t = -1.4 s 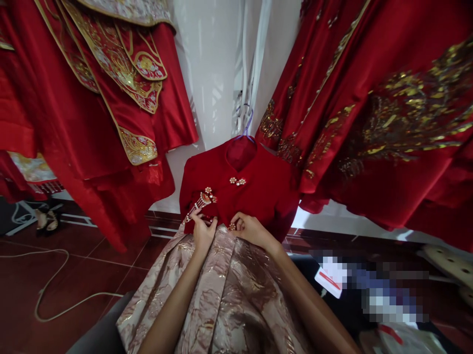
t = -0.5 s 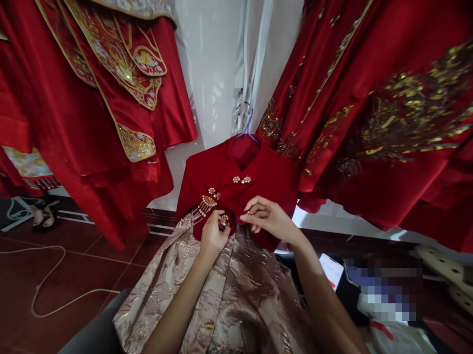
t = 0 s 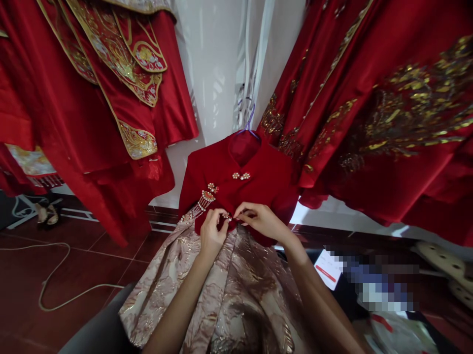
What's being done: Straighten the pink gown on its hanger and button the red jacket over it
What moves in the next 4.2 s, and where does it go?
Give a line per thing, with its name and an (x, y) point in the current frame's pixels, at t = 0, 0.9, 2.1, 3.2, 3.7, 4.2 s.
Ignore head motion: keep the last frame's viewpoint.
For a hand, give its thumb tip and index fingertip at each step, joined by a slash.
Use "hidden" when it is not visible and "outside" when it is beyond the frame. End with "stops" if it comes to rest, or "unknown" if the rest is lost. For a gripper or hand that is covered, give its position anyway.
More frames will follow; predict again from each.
right hand: (239, 219)/(234, 218) (238, 220)/(229, 210) (231, 216)/(223, 207) (233, 219)/(233, 214) (232, 218)/(232, 216) (236, 219)/(236, 215)

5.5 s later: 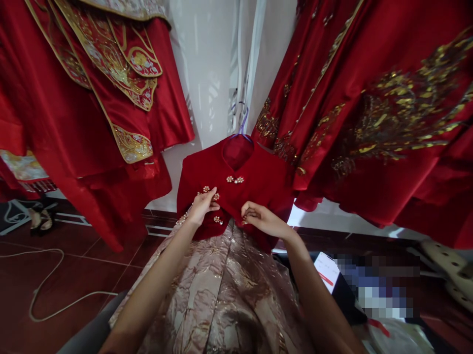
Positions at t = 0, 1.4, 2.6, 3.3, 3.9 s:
red jacket: (234, 190) (241, 196) (239, 176) (234, 185) (234, 185)
pink brocade gown: (220, 293) (220, 293) (219, 271) (220, 273) (221, 275)
left hand: (219, 190)/(218, 196) (234, 178)/(235, 175) (190, 198)/(192, 195) (199, 154)/(199, 157) (218, 177)/(219, 180)
right hand: (246, 219)/(244, 218) (239, 149)/(240, 147) (278, 160)/(277, 169) (282, 158)/(283, 159) (296, 193)/(294, 195)

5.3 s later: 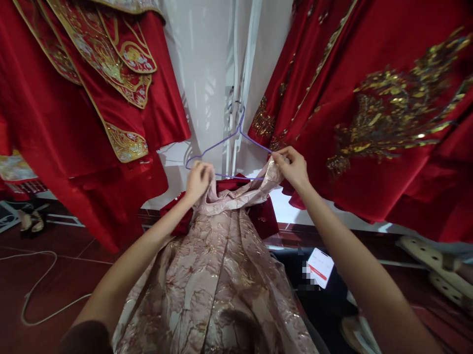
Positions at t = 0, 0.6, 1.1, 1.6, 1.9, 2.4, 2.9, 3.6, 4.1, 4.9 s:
red jacket: (229, 184) (229, 184) (229, 184) (228, 184) (220, 168) (218, 167) (222, 167) (235, 166) (231, 172) (235, 188)
pink brocade gown: (217, 273) (218, 273) (219, 269) (217, 271) (217, 271) (220, 273) (217, 287) stops
purple hanger: (238, 148) (240, 147) (239, 146) (239, 147) (236, 144) (238, 144) (236, 142) (239, 129) stops
left hand: (209, 169)/(212, 170) (181, 168)/(183, 170) (194, 154)/(196, 155) (183, 179)/(183, 181) (201, 127)/(198, 136) (216, 151)/(215, 152) (212, 159)/(210, 154) (218, 163)/(212, 157) (212, 166)/(209, 161) (232, 188)/(228, 184)
right hand: (274, 155)/(276, 157) (276, 153)/(277, 156) (274, 156)/(276, 158) (273, 155)/(276, 158) (268, 160)/(272, 164) (262, 156)/(273, 162) (249, 154)/(259, 149) (280, 171)/(291, 172) (243, 172)/(252, 178) (241, 186)/(240, 179)

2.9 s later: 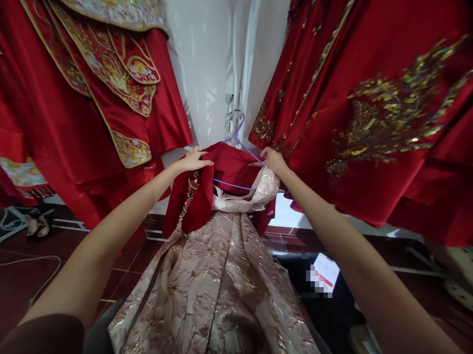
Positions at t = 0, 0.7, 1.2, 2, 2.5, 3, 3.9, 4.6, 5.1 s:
red jacket: (222, 172) (235, 171) (232, 175) (236, 192) (236, 195) (236, 194) stops
purple hanger: (235, 148) (237, 136) stops
left hand: (212, 164)/(210, 159) (218, 168)/(213, 162) (212, 171)/(209, 166) (232, 192)/(228, 189) (234, 192)/(233, 190) (233, 189)/(234, 191) (212, 191)/(233, 200) (222, 213)/(223, 209) (208, 203)/(204, 196)
right hand: (248, 159)/(258, 154) (278, 175)/(290, 177) (242, 177)/(252, 183) (240, 190)/(239, 184) (239, 188)/(237, 182) (236, 187)/(235, 177) (236, 222)/(229, 203) (228, 219)/(225, 212) (229, 209)/(228, 206)

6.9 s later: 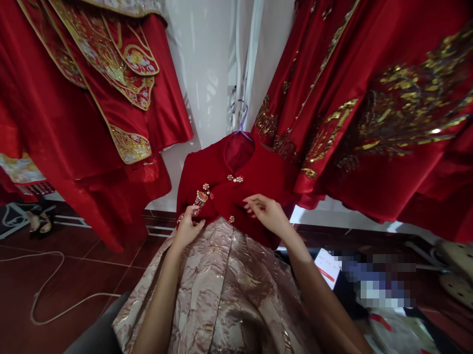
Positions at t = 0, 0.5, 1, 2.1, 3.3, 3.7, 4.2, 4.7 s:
left hand: (203, 221)/(200, 209) (205, 215)/(200, 210) (222, 226)/(223, 217) (221, 226)/(220, 220) (222, 227)/(222, 223) (220, 227)/(219, 223) (224, 228)/(222, 224) (224, 228)/(221, 224)
right hand: (249, 204)/(244, 204) (230, 228)/(231, 221) (244, 227)/(243, 217) (225, 221)/(219, 218) (225, 224)/(224, 216) (232, 225)/(229, 216) (234, 219)/(230, 217) (229, 223)/(226, 222)

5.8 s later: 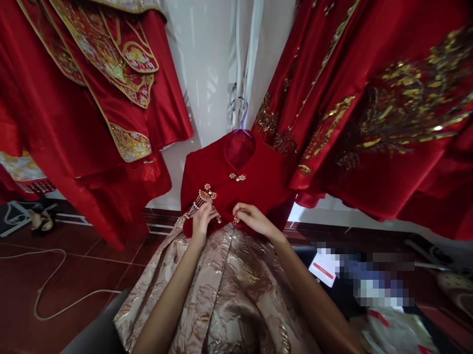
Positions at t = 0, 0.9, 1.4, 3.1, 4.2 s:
red jacket: (237, 188) (237, 188) (239, 190) (234, 167) (237, 175)
pink brocade gown: (222, 293) (222, 293) (222, 293) (220, 270) (220, 261)
left hand: (211, 205)/(213, 204) (215, 189)/(221, 191) (238, 182)/(235, 176) (187, 164)/(184, 162) (183, 162)/(183, 166)
right hand: (235, 215)/(235, 218) (236, 219)/(236, 223) (251, 227)/(254, 230) (278, 153)/(287, 168) (297, 160)/(295, 161)

